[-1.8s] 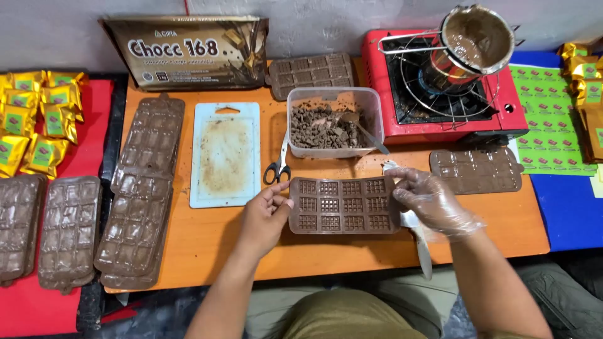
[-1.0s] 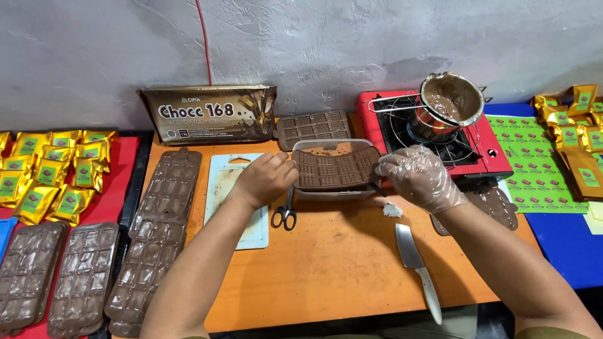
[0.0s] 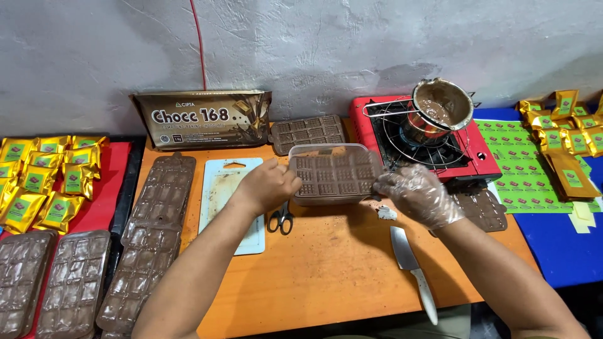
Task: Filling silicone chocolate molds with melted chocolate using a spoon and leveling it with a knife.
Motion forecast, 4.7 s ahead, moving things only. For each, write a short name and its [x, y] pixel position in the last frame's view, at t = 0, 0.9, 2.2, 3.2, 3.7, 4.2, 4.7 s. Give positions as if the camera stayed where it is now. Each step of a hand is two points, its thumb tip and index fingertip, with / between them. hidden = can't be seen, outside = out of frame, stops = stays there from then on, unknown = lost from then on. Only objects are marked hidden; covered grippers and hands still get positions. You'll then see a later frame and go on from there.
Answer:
brown silicone chocolate mold: [334, 174] [356, 242] [341, 258] stops
white-handled kitchen knife: [413, 269] [413, 269] [417, 276] [387, 277] [398, 272] [412, 267] [411, 266]
left hand: [288, 178]/[288, 184] [298, 240]/[300, 237] [354, 284]/[342, 245] [365, 279]/[355, 241] stops
right hand: [383, 183]/[379, 185] [422, 229]/[427, 216] [417, 285]/[420, 264] [388, 282]/[384, 259] [404, 285]/[398, 261] [423, 268]/[397, 265] [420, 268]/[396, 263]

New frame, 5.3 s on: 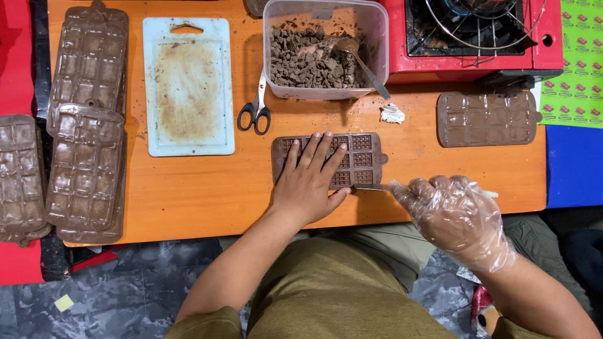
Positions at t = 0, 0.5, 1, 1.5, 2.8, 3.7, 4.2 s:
white-handled kitchen knife: [411, 189] [397, 189] [376, 185] [350, 191] [308, 181] stops
left hand: [349, 190]/[343, 146] [325, 195]/[308, 143] [307, 197]/[284, 150] [303, 197]/[281, 150] [298, 196]/[263, 146] stops
right hand: [406, 184]/[388, 180] [408, 183]/[379, 180] [382, 184]/[384, 187] [356, 186]/[349, 185] [320, 173]/[306, 169] [318, 173]/[315, 170] [316, 180]/[301, 173]

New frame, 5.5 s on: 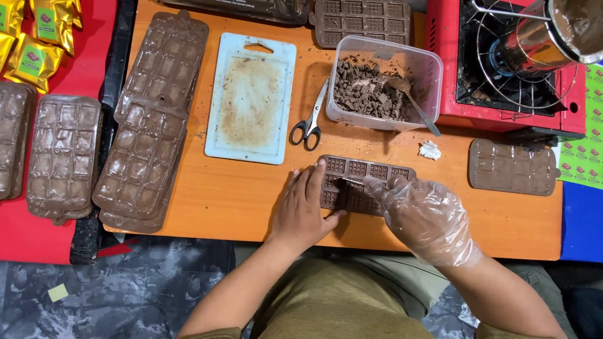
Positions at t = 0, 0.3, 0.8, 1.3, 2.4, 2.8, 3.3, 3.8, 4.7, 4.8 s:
brown silicone chocolate mold: [362, 186] [362, 186] [362, 186] [362, 186] [374, 190] [390, 162] [405, 62] [399, 97] [361, 186] [360, 185]
white-handled kitchen knife: [385, 193] [386, 193] [435, 215] [432, 207] stops
left hand: [340, 216]/[323, 160] [340, 214]/[322, 160] [348, 214]/[326, 162] [334, 194]/[321, 169] [339, 187]/[334, 172] [338, 164]/[337, 127] [334, 60]/[344, 59] [351, 74]/[348, 82] [325, 179]/[317, 157] [324, 179]/[311, 171]
right hand: [380, 192]/[383, 191] [390, 193]/[390, 194] [445, 215]/[455, 194] [443, 209]/[448, 191] [430, 193]/[427, 175] [465, 172]/[463, 137] [500, 79]/[478, 83] [485, 110]/[470, 111] [424, 190]/[427, 166] [425, 188]/[429, 166]

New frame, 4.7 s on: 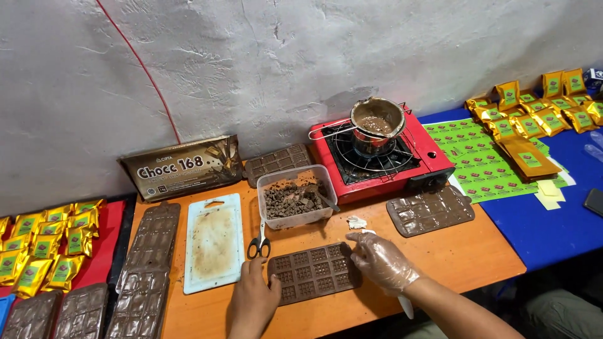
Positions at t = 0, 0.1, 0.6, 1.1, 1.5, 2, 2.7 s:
metal spoon: [324, 200] [324, 200] [324, 200] [324, 196] [325, 196] [313, 188] [324, 198]
left hand: [273, 276]/[265, 261] [274, 276]/[263, 274] [280, 277]/[269, 291] stops
right hand: [356, 254]/[347, 235] [355, 252]/[350, 235] [338, 217]/[333, 194] [335, 205]/[323, 200] [336, 205]/[328, 195] [318, 190]/[313, 186] [340, 200]/[334, 196]

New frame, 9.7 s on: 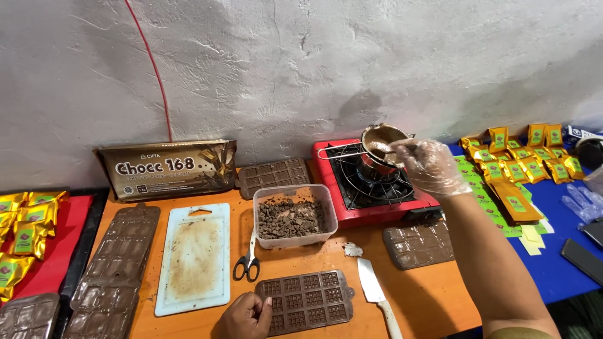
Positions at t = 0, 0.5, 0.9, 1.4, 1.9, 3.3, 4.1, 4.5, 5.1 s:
metal spoon: [387, 151] [398, 142] [394, 150] [393, 150] [394, 147] [408, 160] [310, 284] [290, 291] [286, 291]
left hand: [269, 299]/[257, 316] [268, 299]/[256, 317] [268, 299]/[256, 318] [267, 299]/[255, 317] [266, 299]/[254, 317] [268, 301]/[256, 317] [237, 299]/[233, 298] [243, 301]/[241, 298] [246, 302]/[244, 300]
right hand: [398, 148]/[393, 149] [407, 140]/[398, 139] [406, 144]/[400, 146] [403, 149]/[398, 147] [401, 143]/[398, 143] [437, 168]/[432, 169] [337, 283]/[334, 284] [309, 299]/[304, 293] [302, 299]/[296, 295]

